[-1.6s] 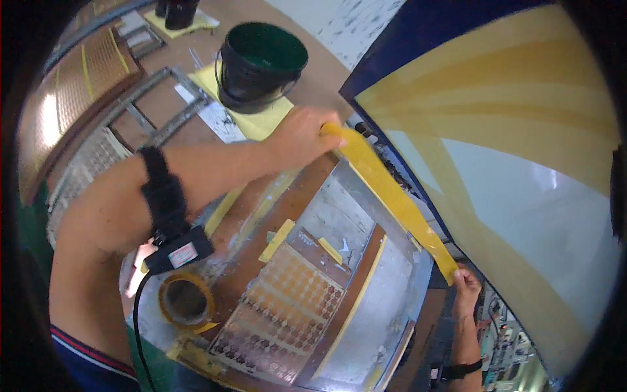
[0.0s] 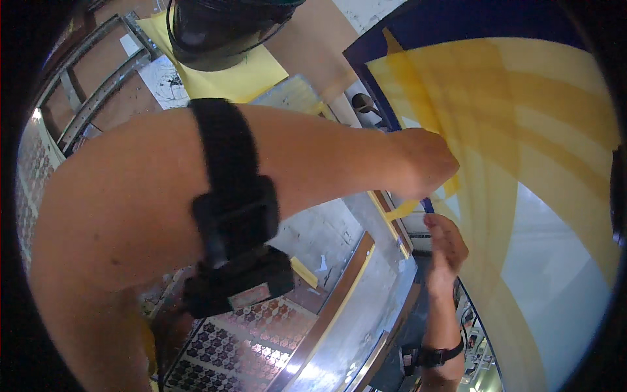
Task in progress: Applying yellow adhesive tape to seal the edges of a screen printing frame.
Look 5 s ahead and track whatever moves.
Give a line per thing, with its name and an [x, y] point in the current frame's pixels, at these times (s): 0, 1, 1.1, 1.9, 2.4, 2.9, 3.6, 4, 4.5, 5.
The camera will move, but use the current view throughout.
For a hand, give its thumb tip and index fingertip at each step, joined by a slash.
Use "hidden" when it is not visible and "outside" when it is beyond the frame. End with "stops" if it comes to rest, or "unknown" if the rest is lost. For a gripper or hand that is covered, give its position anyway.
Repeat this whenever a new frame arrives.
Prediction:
yellow tape roll: [149, 351] [149, 351] [149, 351] outside hidden hidden [130, 350] stops
yellow tape strip: [431, 132] [441, 145] [446, 148] hidden hidden hidden hidden hidden hidden hidden
yellow tape strip: hidden hidden hidden hidden outside hidden hidden [398, 278] [436, 157] [441, 146]
left hand: [421, 181]/[430, 175] [283, 209]/[301, 196] [263, 225]/[281, 212] outside unknown
right hand: [440, 234]/[432, 230] [445, 245]/[452, 230] [450, 241]/[457, 227] outside [422, 391]/[426, 387] outside outside/[465, 385] [438, 327]/[437, 327] [455, 257]/[450, 260] [463, 253]/[461, 249]

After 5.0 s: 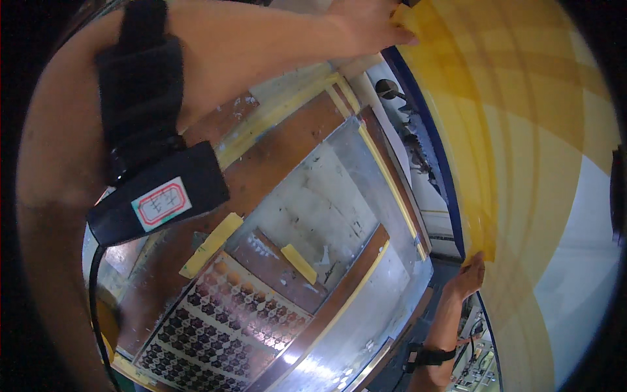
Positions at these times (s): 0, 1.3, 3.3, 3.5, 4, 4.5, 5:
yellow tape roll: [104, 328] [104, 328] hidden hidden outside outside outside
right hand: [480, 256]/[478, 252] [379, 52]/[396, 47] unknown

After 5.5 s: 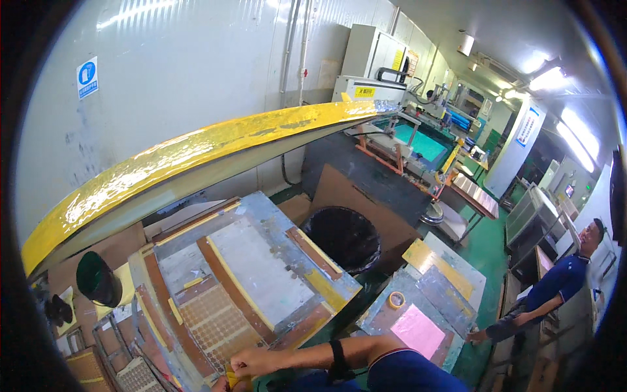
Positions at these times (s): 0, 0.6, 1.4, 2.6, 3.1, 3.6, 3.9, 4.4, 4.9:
yellow tape roll: [237, 378] [239, 381] [238, 383] [245, 385] [247, 386] outside outside [143, 380] [204, 380]
yellow tape strip: hidden hidden hidden hidden hidden [245, 345] [385, 357] [414, 273] [378, 268]
left hand: [241, 381]/[238, 375] [240, 385]/[232, 377] [251, 389]/[238, 381] outside/[246, 384] outside/[247, 391] outside/[184, 391] outside outside outside
right hand: [236, 375]/[239, 370] [237, 372]/[239, 367] [237, 374]/[234, 367] [248, 375]/[250, 373] [250, 372]/[252, 369] [340, 244]/[339, 243] [444, 225]/[439, 220] [398, 199]/[391, 197] [353, 194]/[346, 194]

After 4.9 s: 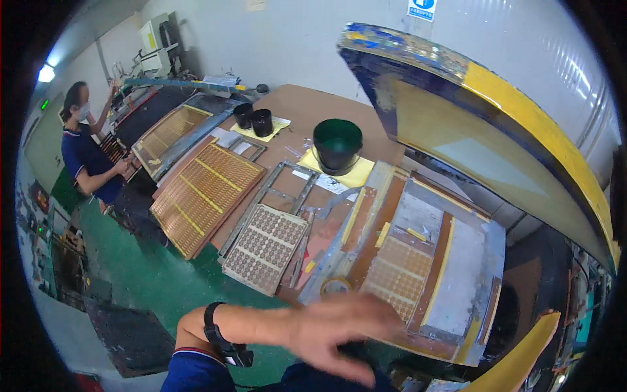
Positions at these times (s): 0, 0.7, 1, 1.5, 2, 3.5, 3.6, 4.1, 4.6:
yellow tape roll: [336, 290] [336, 290] [336, 290] [336, 290] [336, 290] [343, 302] [342, 299] [346, 298] [332, 291]
yellow tape strip: [509, 367] [432, 200] [444, 174] [442, 154] [446, 147] [425, 164] [425, 164] hidden hidden
left hand: [373, 371]/[396, 335] [383, 184]/[377, 179] [400, 164]/[393, 158] [396, 146]/[392, 142] [398, 138]/[395, 139] [338, 319]/[338, 298] [333, 323]/[337, 302] [341, 316]/[339, 305] [341, 308]/[333, 291]
right hand: [559, 307]/[555, 302] [503, 232]/[504, 237] [503, 207]/[504, 209] [501, 190]/[503, 191] [506, 190]/[506, 191] [418, 247]/[412, 235] [392, 276]/[387, 260] [351, 317]/[353, 283] [350, 303]/[354, 293]

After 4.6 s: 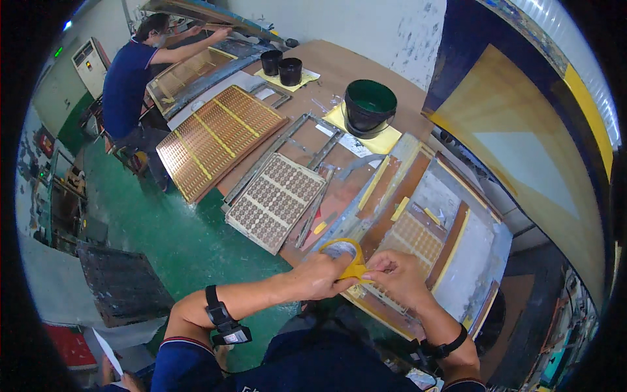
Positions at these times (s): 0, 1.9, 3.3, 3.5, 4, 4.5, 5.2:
yellow tape strip: hidden [509, 352] [468, 153] [475, 147] [478, 143] [473, 150] [474, 149]
left hand: [353, 282]/[347, 262] outside/[437, 378] [429, 129]/[426, 126] [436, 122]/[431, 119] [438, 123]/[430, 118] [422, 143]/[418, 138] [333, 210]/[330, 204]
right hand: [364, 278]/[369, 267] [545, 315]/[545, 309] [516, 212]/[515, 213] [521, 207]/[522, 209] [524, 203]/[525, 205] [477, 186]/[480, 179] [435, 126]/[438, 115]

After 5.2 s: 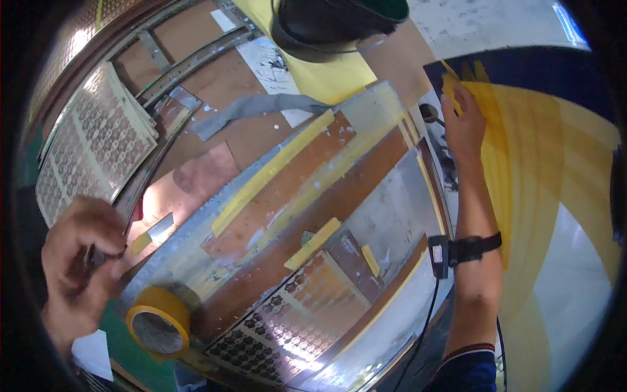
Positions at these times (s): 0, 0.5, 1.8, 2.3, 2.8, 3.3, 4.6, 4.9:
yellow tape roll: [159, 320] [165, 323] hidden [130, 322] [133, 309] [135, 308] outside outside
yellow screen printing frame: [549, 216] [549, 216] hidden outside outside [395, 380] hidden hidden
left hand: [118, 269]/[109, 253] [144, 314]/[144, 308] unknown
right hand: [445, 98]/[458, 85] [480, 237]/[491, 227] outside outside outside outside/[286, 391] unknown

